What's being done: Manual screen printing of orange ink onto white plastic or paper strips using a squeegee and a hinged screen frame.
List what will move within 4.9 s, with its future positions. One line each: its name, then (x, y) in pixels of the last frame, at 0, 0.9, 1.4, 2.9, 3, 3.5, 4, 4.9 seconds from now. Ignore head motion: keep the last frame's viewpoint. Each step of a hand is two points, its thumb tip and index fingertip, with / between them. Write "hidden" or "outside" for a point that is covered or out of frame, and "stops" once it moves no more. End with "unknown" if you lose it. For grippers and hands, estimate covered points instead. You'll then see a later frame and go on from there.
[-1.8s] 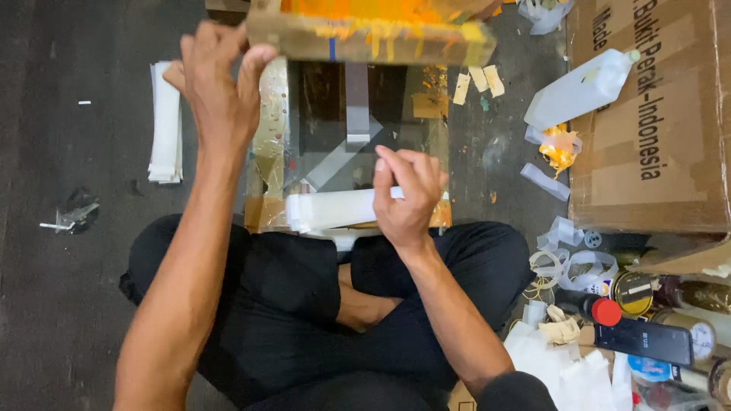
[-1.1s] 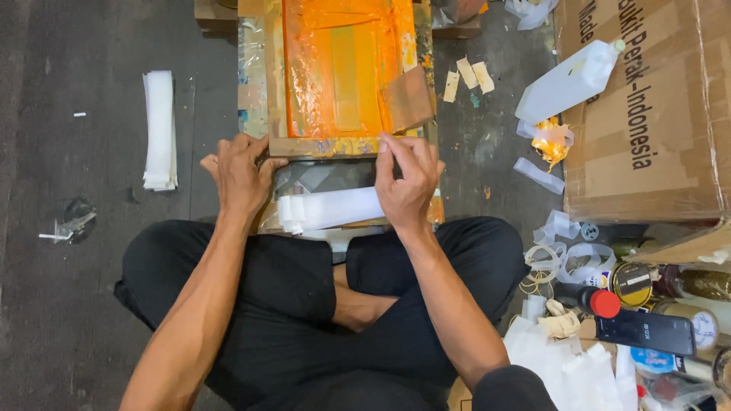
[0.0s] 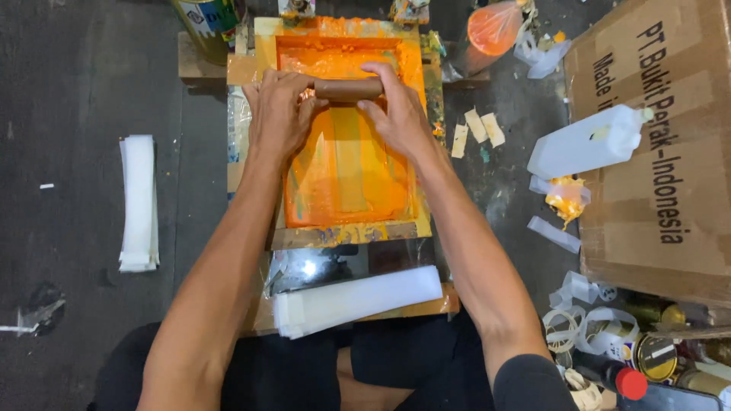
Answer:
brown wooden squeegee: (346, 89) (339, 194) (333, 92) (332, 92) (333, 99) (334, 177) (336, 153) (336, 159)
left hand: (319, 101)/(317, 90) (319, 195)/(313, 185) (302, 101)/(303, 93) (303, 100)/(303, 92) (304, 104)/(303, 96) (307, 174)/(306, 164) (307, 156)/(305, 151) (308, 158)/(303, 150)
right hand: (363, 106)/(364, 68) (357, 193)/(358, 175) (349, 102)/(354, 85) (349, 102)/(354, 87) (349, 108)/(354, 92) (354, 173)/(360, 159) (355, 156)/(358, 141) (357, 159)/(362, 144)

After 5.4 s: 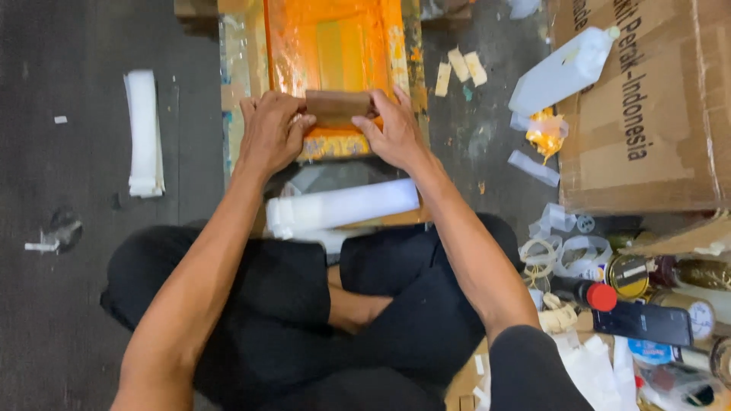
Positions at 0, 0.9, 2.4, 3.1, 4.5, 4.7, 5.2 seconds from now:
brown wooden squeegee: (338, 106) (333, 65) (338, 71) (340, 112) (339, 117) (337, 95) (333, 52)
left hand: (311, 117)/(305, 111) (303, 75)/(303, 65) (306, 80)/(311, 75) (312, 124)/(310, 115) (314, 130)/(307, 126) (307, 102)/(311, 96) (301, 62)/(303, 53)
right hand: (351, 119)/(362, 104) (352, 75)/(354, 60) (356, 79)/(357, 65) (362, 125)/(365, 108) (360, 126)/(365, 116) (359, 104)/(356, 90) (356, 64)/(355, 48)

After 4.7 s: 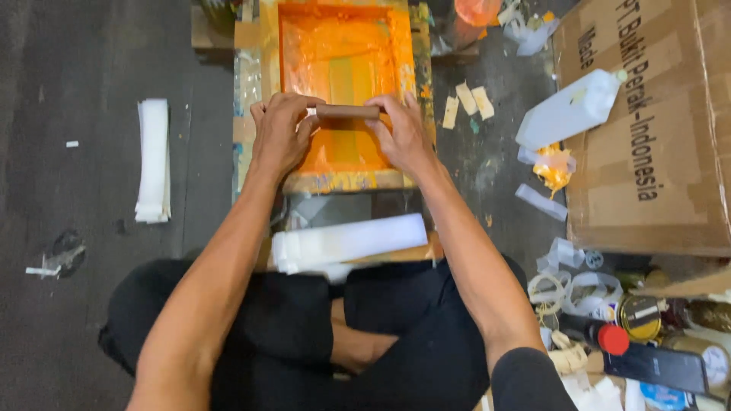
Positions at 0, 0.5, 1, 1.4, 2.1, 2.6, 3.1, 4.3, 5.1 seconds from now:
brown wooden squeegee: (347, 113) (344, 69) (342, 129) (348, 123) (343, 87) (341, 133) (342, 75) (345, 129) (340, 104)
left hand: (317, 119)/(321, 113) (312, 79)/(314, 70) (313, 141)/(311, 131) (319, 132)/(321, 129) (313, 93)/(316, 85) (314, 145)/(309, 134) (311, 84)/(317, 74) (315, 138)/(318, 134) (309, 116)/(311, 107)
right hand: (369, 122)/(367, 108) (367, 82)/(367, 66) (366, 138)/(368, 123) (370, 133)/(371, 121) (366, 96)/(366, 84) (363, 142)/(366, 127) (364, 82)/(361, 71) (366, 137)/(368, 127) (361, 114)/(363, 100)

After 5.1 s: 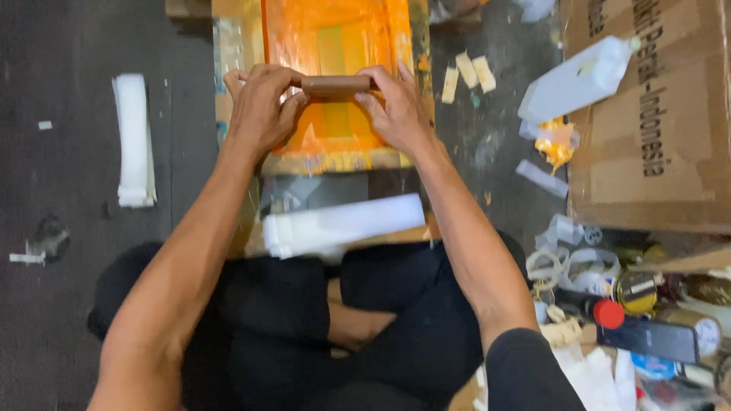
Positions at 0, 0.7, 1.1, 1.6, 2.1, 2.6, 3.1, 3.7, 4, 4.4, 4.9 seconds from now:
brown wooden squeegee: (336, 85) (342, 98) (333, 33) (334, 96) (336, 113) (333, 30) (330, 88) (337, 118) (333, 40) (334, 50) (333, 118)
left hand: (302, 98)/(304, 87) (310, 107)/(311, 105) (302, 45)/(298, 37) (302, 109)/(301, 98) (307, 128)/(304, 114) (300, 43)/(298, 34) (299, 100)/(297, 88) (309, 127)/(307, 125) (299, 50)/(300, 55) (301, 60)/(303, 47) (303, 132)/(300, 120)
right hand: (358, 95)/(360, 80) (366, 109)/(364, 95) (360, 47)/(358, 31) (358, 107)/(359, 91) (363, 124)/(365, 110) (358, 42)/(358, 25) (356, 97)/(357, 82) (363, 127)/(363, 114) (358, 53)/(355, 37) (360, 63)/(359, 45) (359, 127)/(359, 113)

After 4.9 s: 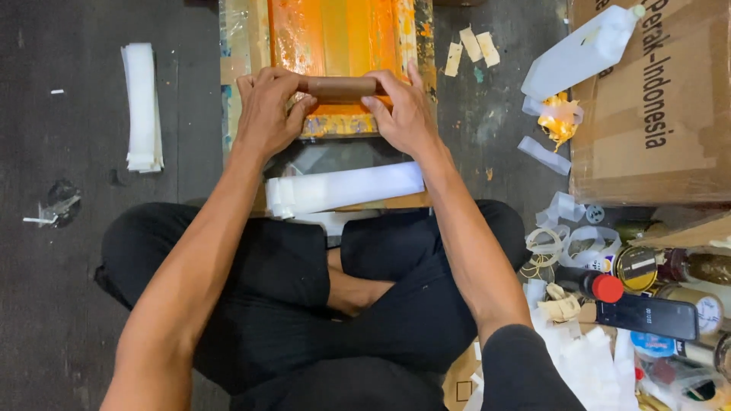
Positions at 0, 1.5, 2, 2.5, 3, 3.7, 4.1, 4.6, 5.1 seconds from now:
brown wooden squeegee: (342, 88) (340, 86) (344, 38) (342, 27) (343, 79) (342, 24) (341, 45) (344, 86) (345, 15)
left hand: (311, 102)/(309, 90) (311, 102)/(307, 90) (314, 45)/(313, 50) (308, 33)/(310, 23) (311, 92)/(312, 80) (309, 29)/(316, 20) (306, 52)/(308, 41) (311, 96)/(311, 85) (312, 22)/(318, 10)
right hand: (367, 98)/(368, 84) (367, 97)/(366, 79) (369, 49)/(366, 34) (369, 41)/(366, 21) (367, 92)/(364, 75) (367, 37)/(362, 21) (368, 54)/(364, 36) (371, 98)/(369, 80) (375, 26)/(365, 11)

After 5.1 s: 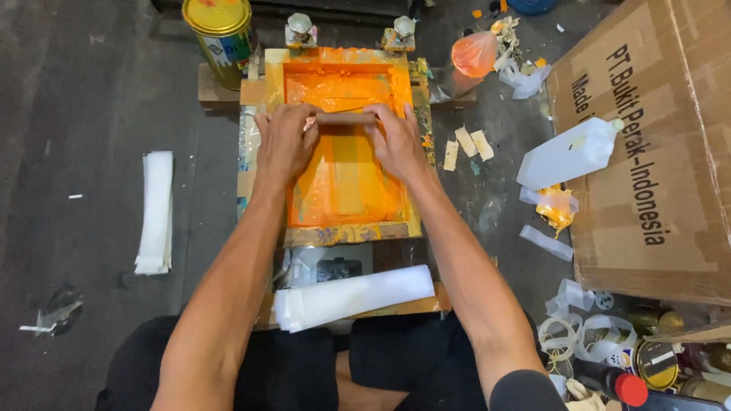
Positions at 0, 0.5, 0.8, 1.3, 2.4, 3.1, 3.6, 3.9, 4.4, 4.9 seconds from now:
brown wooden squeegee: (345, 119) (343, 147) (342, 191) (342, 137) (339, 188) (343, 119) (337, 189) (341, 192) (411, 152) (409, 160)
left hand: (316, 126)/(321, 115) (312, 152)/(318, 147) (312, 200)/(313, 193) (315, 144)/(318, 139) (307, 198)/(309, 190) (315, 120)/(320, 115) (307, 189)/(310, 183) (311, 199)/(314, 193) (296, 180)/(274, 151) (296, 179)/(262, 149)
right hand: (372, 126)/(363, 116) (370, 151)/(363, 145) (371, 195)/(366, 184) (370, 142)/(362, 131) (365, 195)/(363, 184) (369, 126)/(363, 115) (367, 189)/(355, 181) (363, 197)/(361, 186) (410, 169)/(420, 179) (409, 175)/(421, 183)

